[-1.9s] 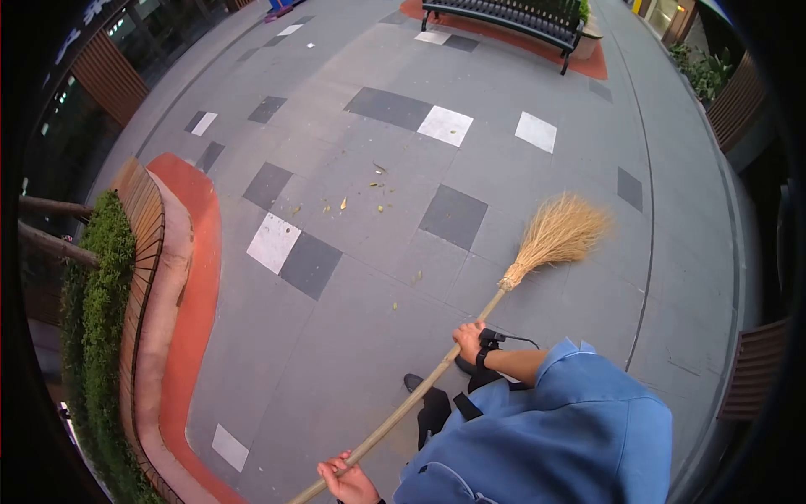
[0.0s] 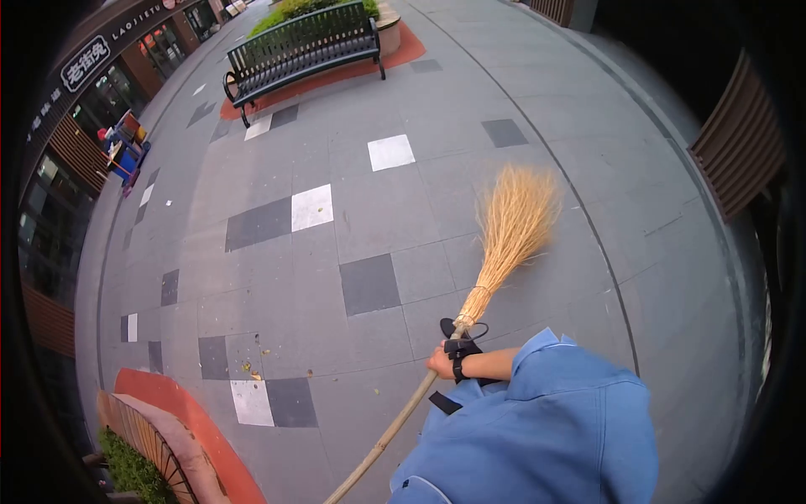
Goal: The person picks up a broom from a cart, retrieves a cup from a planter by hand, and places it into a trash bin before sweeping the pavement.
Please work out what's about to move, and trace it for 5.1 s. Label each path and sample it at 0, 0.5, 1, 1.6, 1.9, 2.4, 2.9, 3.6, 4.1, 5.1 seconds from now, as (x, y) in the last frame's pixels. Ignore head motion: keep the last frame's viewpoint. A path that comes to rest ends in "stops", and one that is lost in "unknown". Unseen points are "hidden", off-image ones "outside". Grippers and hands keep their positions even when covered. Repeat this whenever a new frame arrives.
straw broom with bamboo handle: hidden (469, 205) (415, 151) (366, 108) (338, 103) (348, 116) (361, 132) (335, 148) (318, 159) (298, 207)

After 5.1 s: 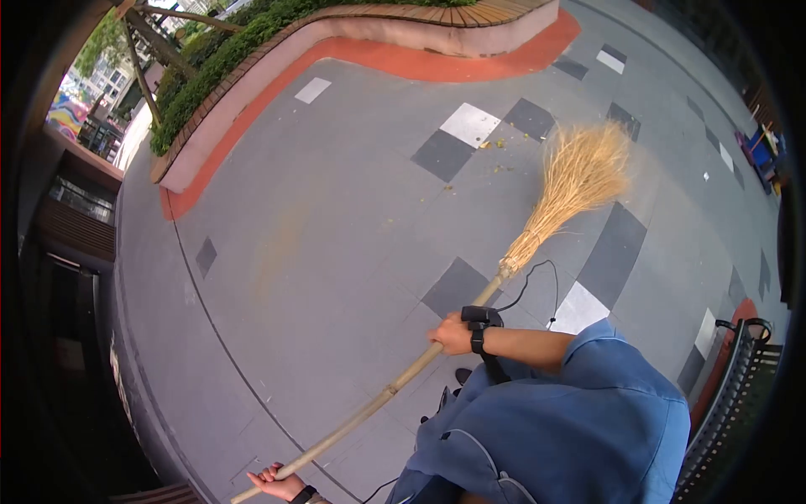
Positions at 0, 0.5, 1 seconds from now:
straw broom with bamboo handle: (494, 285) (533, 275) (560, 267)

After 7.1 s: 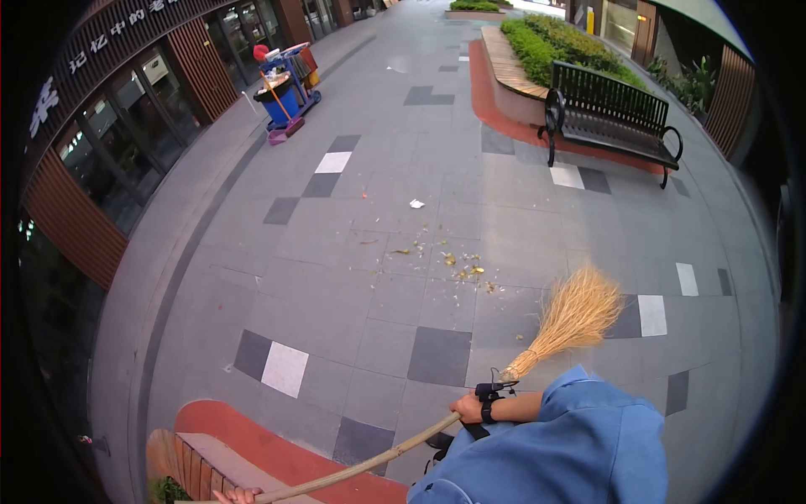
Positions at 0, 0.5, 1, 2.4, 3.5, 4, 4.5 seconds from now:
straw broom with bamboo handle: (491, 391) (442, 366) (392, 338) hidden hidden (572, 200) (624, 212)

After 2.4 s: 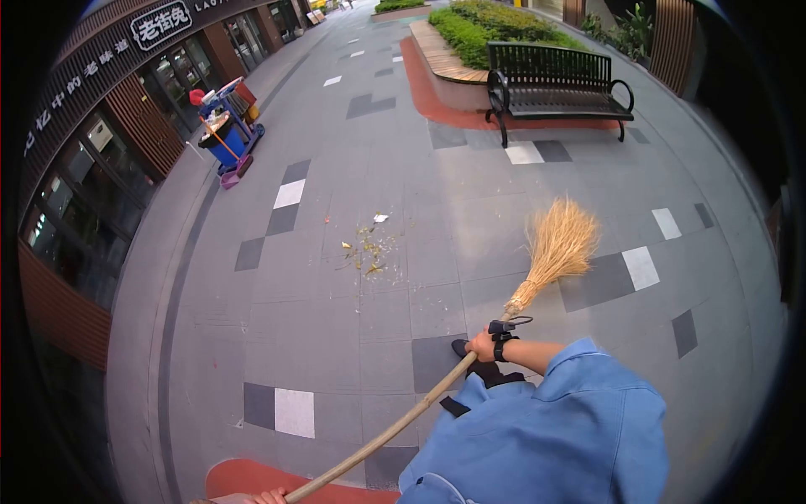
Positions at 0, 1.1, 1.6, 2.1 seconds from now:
straw broom with bamboo handle: hidden hidden (536, 183) (592, 181)

